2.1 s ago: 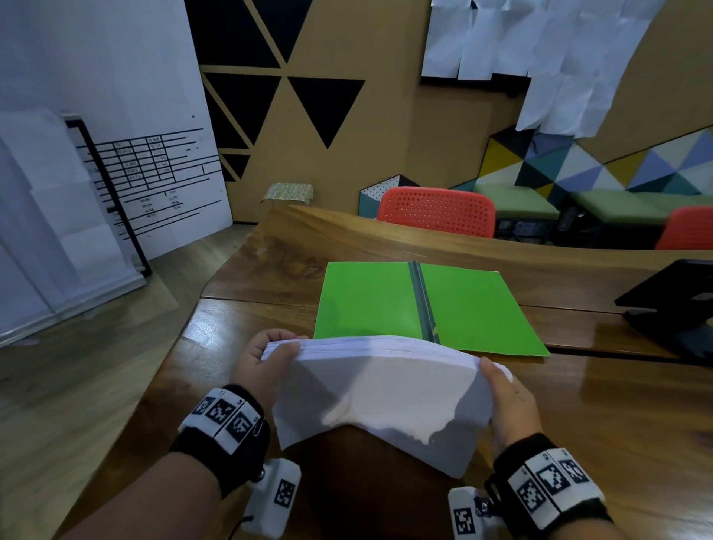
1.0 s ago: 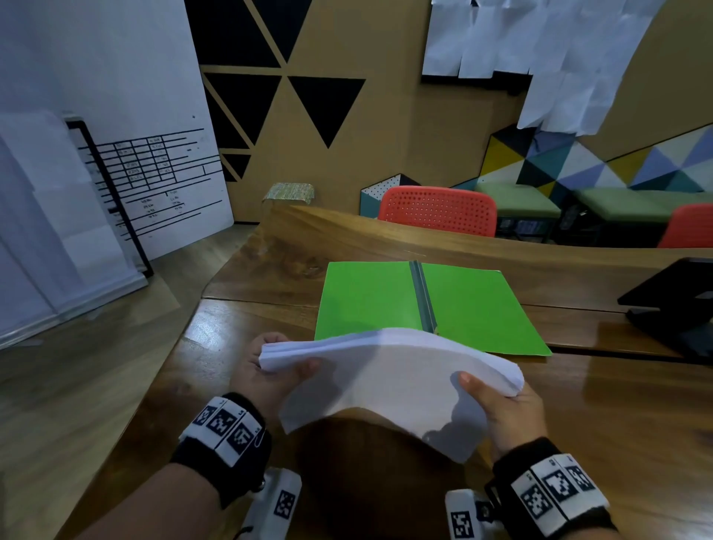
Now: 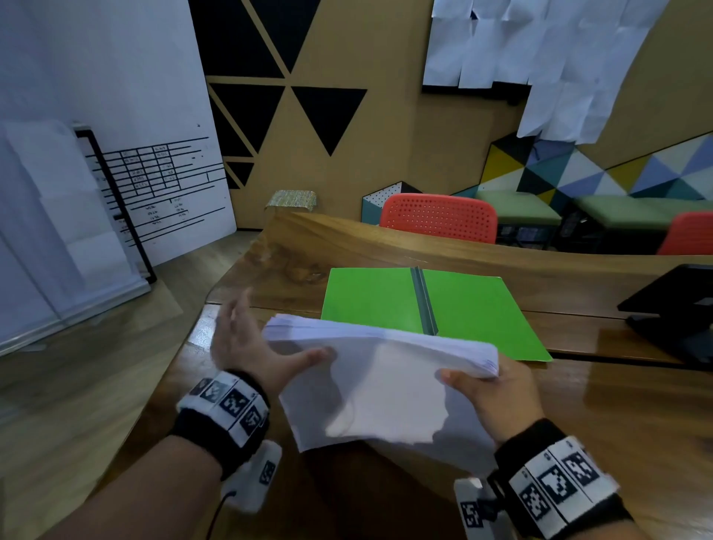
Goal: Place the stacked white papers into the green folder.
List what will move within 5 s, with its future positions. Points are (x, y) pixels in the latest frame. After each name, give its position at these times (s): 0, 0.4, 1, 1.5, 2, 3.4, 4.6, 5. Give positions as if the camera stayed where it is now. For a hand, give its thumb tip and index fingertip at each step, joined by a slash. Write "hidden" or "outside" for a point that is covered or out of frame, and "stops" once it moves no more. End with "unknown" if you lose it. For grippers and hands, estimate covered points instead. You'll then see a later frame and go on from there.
stack of white papers: (387, 390) (398, 379) (389, 369) (388, 375) (381, 368) (394, 344) (383, 361) (400, 353)
left hand: (335, 356)/(256, 289) (383, 325)/(348, 346) (347, 346)/(342, 367) (331, 305)/(339, 297) (332, 311)/(327, 321) (349, 344)/(347, 352) (333, 279)/(331, 283) (359, 318)/(343, 319)
right hand: (437, 374)/(448, 360) (423, 344)/(454, 348) (439, 345)/(456, 356) (465, 306)/(469, 323) (422, 372)/(426, 345) (435, 347)/(449, 329) (463, 282)/(463, 294) (448, 311)/(462, 309)

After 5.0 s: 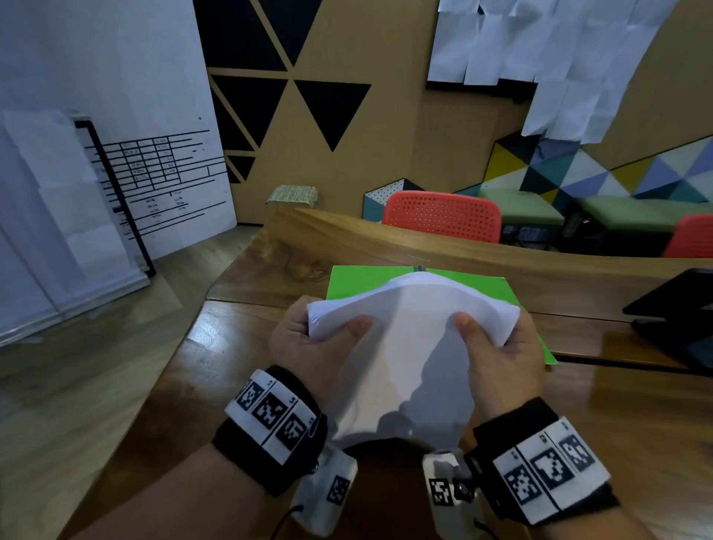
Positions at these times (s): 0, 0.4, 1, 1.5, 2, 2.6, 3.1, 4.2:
stack of white papers: (408, 356) (403, 377) (399, 374) (392, 367) (399, 386) (396, 390) (395, 379) (402, 390)
left hand: (366, 320)/(350, 321) (364, 331)/(351, 331) (391, 339)/(375, 338) (303, 320)/(289, 311) (327, 360)/(312, 356) (302, 340)/(311, 337) (325, 355)/(309, 353) (395, 354)/(382, 355)
right hand: (457, 314)/(472, 313) (456, 334)/(466, 330) (420, 326)/(424, 314) (479, 338)/(475, 317) (471, 363)/(474, 367) (491, 346)/(478, 350) (461, 366)/(480, 356) (417, 344)/(434, 344)

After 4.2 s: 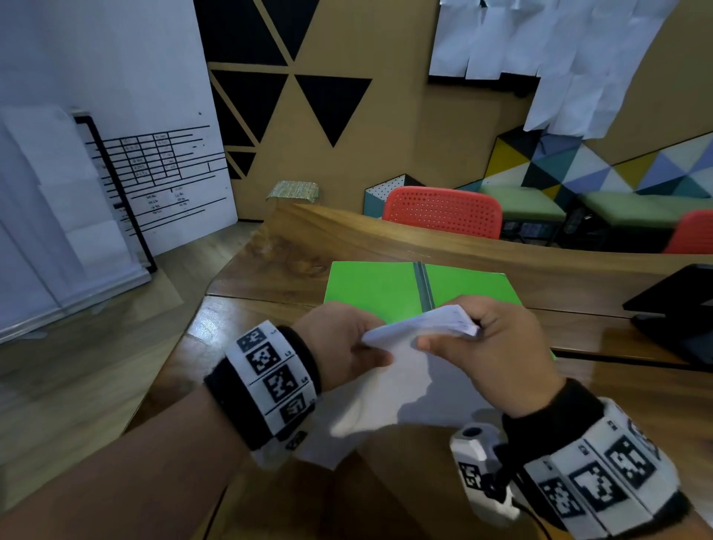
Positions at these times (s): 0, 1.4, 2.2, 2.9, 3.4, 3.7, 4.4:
stack of white papers: (399, 384) (384, 370) (387, 368) (390, 374) (391, 383) (396, 362) (401, 378)
left hand: (392, 349)/(379, 349) (326, 303)/(328, 284) (351, 328)/(333, 317) (350, 341)/(342, 333) (359, 359)/(346, 345) (349, 343)/(342, 352) (356, 366)/(351, 375)
right hand: (413, 339)/(430, 339) (465, 305)/(468, 323) (436, 331)/(454, 330) (444, 336)/(450, 329) (434, 369)/(434, 337) (422, 361)/(437, 345) (433, 377)/(448, 361)

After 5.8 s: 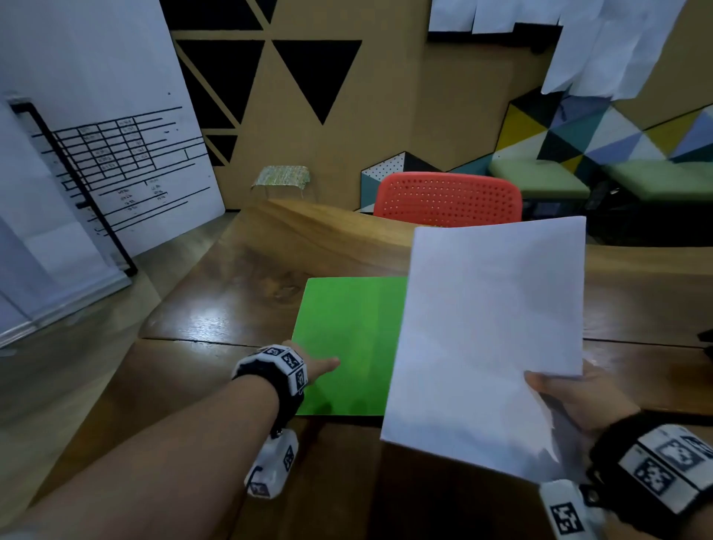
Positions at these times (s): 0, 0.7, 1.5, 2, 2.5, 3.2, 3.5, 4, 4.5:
stack of white papers: (490, 345) (496, 350) outside outside outside outside outside outside outside
left hand: (344, 354)/(290, 352) (312, 382)/(284, 360) outside/(291, 427) outside/(255, 509) outside/(225, 489) outside/(261, 494) outside/(259, 499) outside/(274, 525) outside/(269, 511)
right hand: (520, 381)/(518, 354) (525, 380)/(536, 382) outside outside outside outside outside outside outside

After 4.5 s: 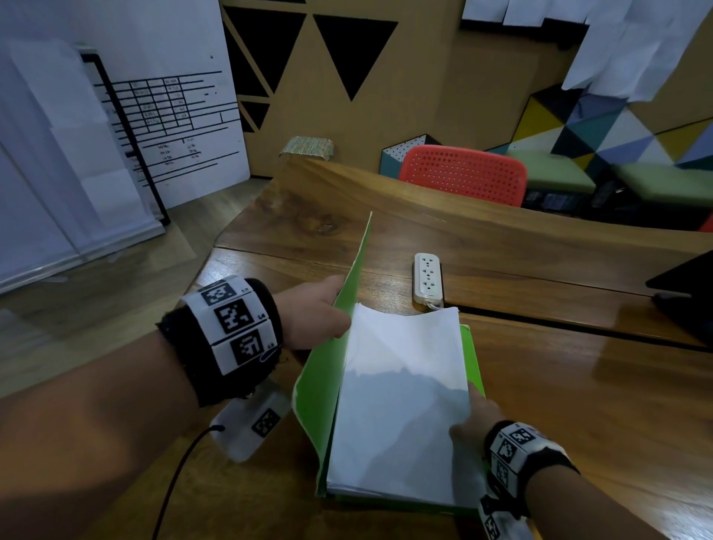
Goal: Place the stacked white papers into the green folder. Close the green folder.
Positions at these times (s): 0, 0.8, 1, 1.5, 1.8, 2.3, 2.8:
stack of white papers: (401, 401) (467, 458) (467, 458) hidden hidden hidden hidden
green folder: (325, 376) (400, 397) (415, 396) (419, 408) (415, 405) (344, 369) (358, 296)
left hand: (336, 325)/(352, 295) (429, 329)/(417, 317) (395, 351)/(388, 344) (348, 404)/(339, 410) (344, 410)/(333, 400) (277, 382)/(272, 370) (306, 292)/(302, 293)
right hand: (451, 427)/(457, 388) (411, 364)/(431, 340) (478, 435)/(475, 393) (494, 463)/(500, 466) (497, 457)/(491, 460) (417, 405)/(416, 400) (414, 329)/(412, 330)

